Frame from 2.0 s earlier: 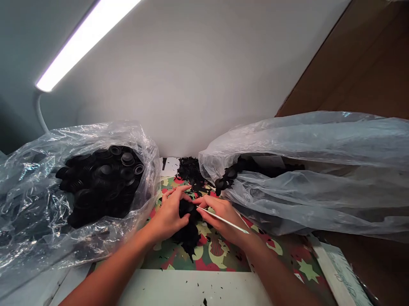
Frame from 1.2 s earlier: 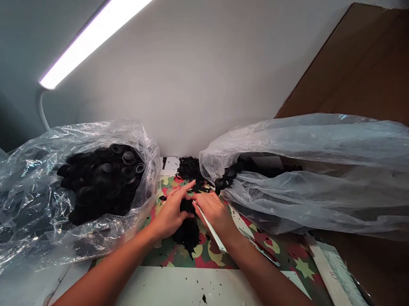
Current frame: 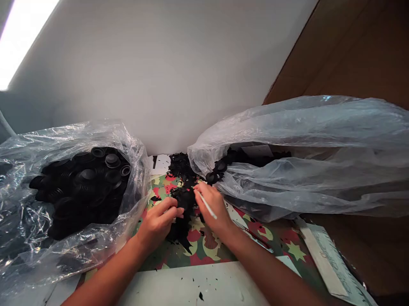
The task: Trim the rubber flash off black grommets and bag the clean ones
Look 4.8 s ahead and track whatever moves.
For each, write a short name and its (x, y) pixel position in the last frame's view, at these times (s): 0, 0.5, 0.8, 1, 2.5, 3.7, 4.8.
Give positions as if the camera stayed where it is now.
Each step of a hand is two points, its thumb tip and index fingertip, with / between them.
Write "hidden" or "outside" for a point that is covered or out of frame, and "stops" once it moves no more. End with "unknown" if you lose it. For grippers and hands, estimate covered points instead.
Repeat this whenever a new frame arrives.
white trimming knife: (206, 205) (217, 207) (218, 210) (218, 212) (219, 210) (215, 213) (198, 245)
black ribbed rubber grommet: (181, 204) (182, 200) (182, 205) (182, 208) (173, 206) (172, 204) (169, 209)
left hand: (177, 208)/(181, 217) (177, 201)/(179, 195) (179, 204)/(179, 203) (183, 212)/(181, 208) (180, 209)/(178, 196) (179, 209)/(172, 190) (178, 213)/(172, 184)
right hand: (196, 192)/(193, 199) (190, 198)/(192, 206) (190, 200)/(190, 206) (192, 203)/(193, 210) (197, 197)/(199, 204) (192, 198)/(193, 206) (182, 210)/(179, 218)

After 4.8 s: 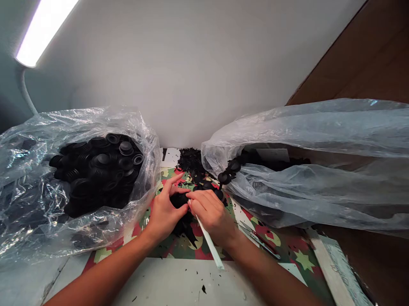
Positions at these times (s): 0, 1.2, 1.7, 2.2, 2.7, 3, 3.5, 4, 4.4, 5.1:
white trimming knife: (207, 237) (211, 210) (201, 228) (193, 230) (193, 211) (200, 194) (196, 214) (191, 217) (188, 201) (210, 188)
black ribbed rubber grommet: (179, 200) (187, 200) (184, 204) (185, 200) (185, 201) (185, 195) (189, 197) (183, 196) (184, 197) (184, 191)
left hand: (188, 204)/(183, 175) (190, 203)/(192, 194) (193, 211)/(199, 205) (190, 204)/(195, 197) (193, 203)/(195, 203) (187, 195)/(186, 192) (189, 196)/(189, 193) (188, 195)/(187, 194) (187, 195)/(190, 198) (189, 197)/(186, 186)
right hand: (193, 202)/(189, 209) (206, 189)/(201, 189) (194, 200)/(199, 213) (195, 198)/(199, 213) (195, 195)/(199, 206) (201, 189)/(207, 202) (188, 202)/(189, 193) (195, 197)/(191, 203) (197, 194)/(196, 201) (199, 191)/(201, 200)

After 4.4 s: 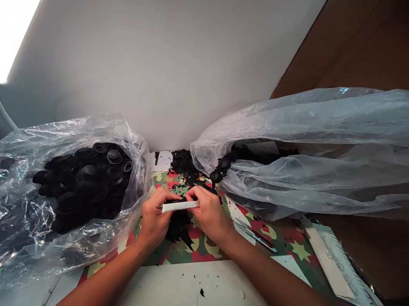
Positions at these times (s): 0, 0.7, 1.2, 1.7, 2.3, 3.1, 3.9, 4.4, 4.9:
white trimming knife: (180, 206) (201, 191) (196, 201) (180, 216) (184, 230) (200, 204) (205, 201) (196, 221) (204, 183)
black ribbed rubber grommet: (175, 202) (175, 196) (161, 188) (168, 196) (164, 198) (177, 202) (180, 205) (180, 206) (178, 210)
black rubber grommet cluster with flash: hidden (179, 217) (175, 206) (182, 220) (195, 229) (212, 250) stops
left hand: (178, 201)/(181, 203) (179, 202)/(177, 191) (158, 185)/(157, 182) (173, 192)/(160, 192) (158, 183)/(149, 179) (183, 202)/(181, 198) (184, 207)/(181, 206) (185, 208)/(183, 208) (181, 209)/(178, 207)
right hand: (189, 198)/(188, 206) (190, 195)/(193, 204) (193, 205)/(198, 209) (178, 208)/(180, 213) (187, 221)/(198, 226) (181, 207)/(183, 217) (186, 204)/(182, 195) (190, 202)/(183, 205) (198, 188)/(198, 195)

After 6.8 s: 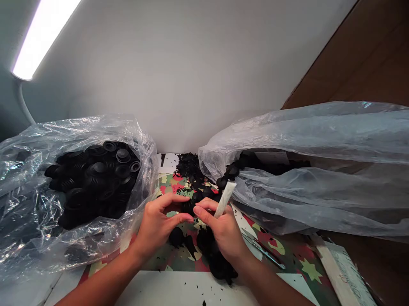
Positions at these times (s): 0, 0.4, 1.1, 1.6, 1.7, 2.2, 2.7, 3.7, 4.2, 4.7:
white trimming knife: (224, 200) (219, 191) (235, 238) (238, 243) (238, 243) (221, 258) (238, 244) (219, 261) (238, 233) (234, 253)
black ribbed rubber grommet: (187, 207) (191, 210) (188, 217) (188, 219) (188, 219) (186, 216) (186, 214) (183, 215) (187, 212) (185, 217)
left hand: (194, 215)/(189, 202) (192, 211)/(189, 212) (193, 216)/(188, 220) (192, 216)/(187, 219) (193, 216)/(187, 220) (191, 215)/(186, 218) (188, 213)/(183, 215) (188, 213)/(184, 216) stops
right hand: (193, 208)/(194, 220) (199, 201)/(200, 212) (198, 219)/(200, 224) (198, 221)/(199, 230) (198, 220)/(199, 229) (198, 216)/(189, 223) (201, 219)/(199, 229) (196, 220)/(188, 225) (204, 204)/(201, 208) (199, 222)/(196, 228)

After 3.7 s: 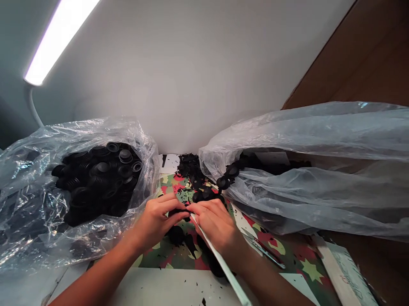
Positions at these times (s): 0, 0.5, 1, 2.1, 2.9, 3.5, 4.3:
white trimming knife: (218, 257) (237, 230) (232, 249) (220, 247) (242, 213) (236, 211) (209, 231)
black ribbed rubber grommet: (184, 213) (188, 211) (186, 215) (188, 215) (203, 201) (203, 201) hidden
black ribbed rubber grommet: hidden hidden hidden hidden hidden (177, 237) (186, 207)
left hand: (188, 211)/(185, 215) (189, 212)/(184, 214) (186, 210)/(186, 214) (190, 213)/(188, 218) (116, 155)/(120, 150) (175, 239)/(189, 224) (191, 212)/(192, 202)
right hand: (196, 217)/(188, 222) (204, 203)/(201, 206) (198, 219)/(195, 225) (200, 209)/(191, 209) (212, 196)/(215, 204) (211, 194)/(212, 201) (194, 208)/(190, 204)

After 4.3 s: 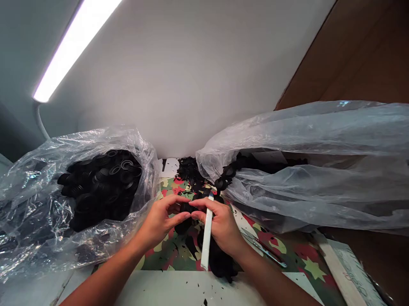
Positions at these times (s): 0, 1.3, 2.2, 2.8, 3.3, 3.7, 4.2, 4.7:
white trimming knife: (207, 232) (209, 226) (204, 232) (197, 232) (218, 232) (200, 239) (198, 239) (196, 256)
black ribbed rubber grommet: (185, 209) (180, 213) (181, 216) (183, 217) (183, 211) (181, 213) (180, 218) (179, 214)
left hand: (190, 214)/(191, 205) (185, 212)/(186, 213) (183, 217)/(187, 218) (180, 219)/(189, 219) (185, 213)/(186, 207) (184, 214)/(189, 213) (178, 216)/(188, 217) (183, 210)/(182, 208)
right hand: (192, 210)/(188, 206) (196, 202)/(191, 204) (196, 208)/(190, 211) (198, 206)/(195, 212) (199, 201)/(200, 213) (187, 216)/(189, 221) (191, 214)/(189, 223) (192, 228)/(190, 234)

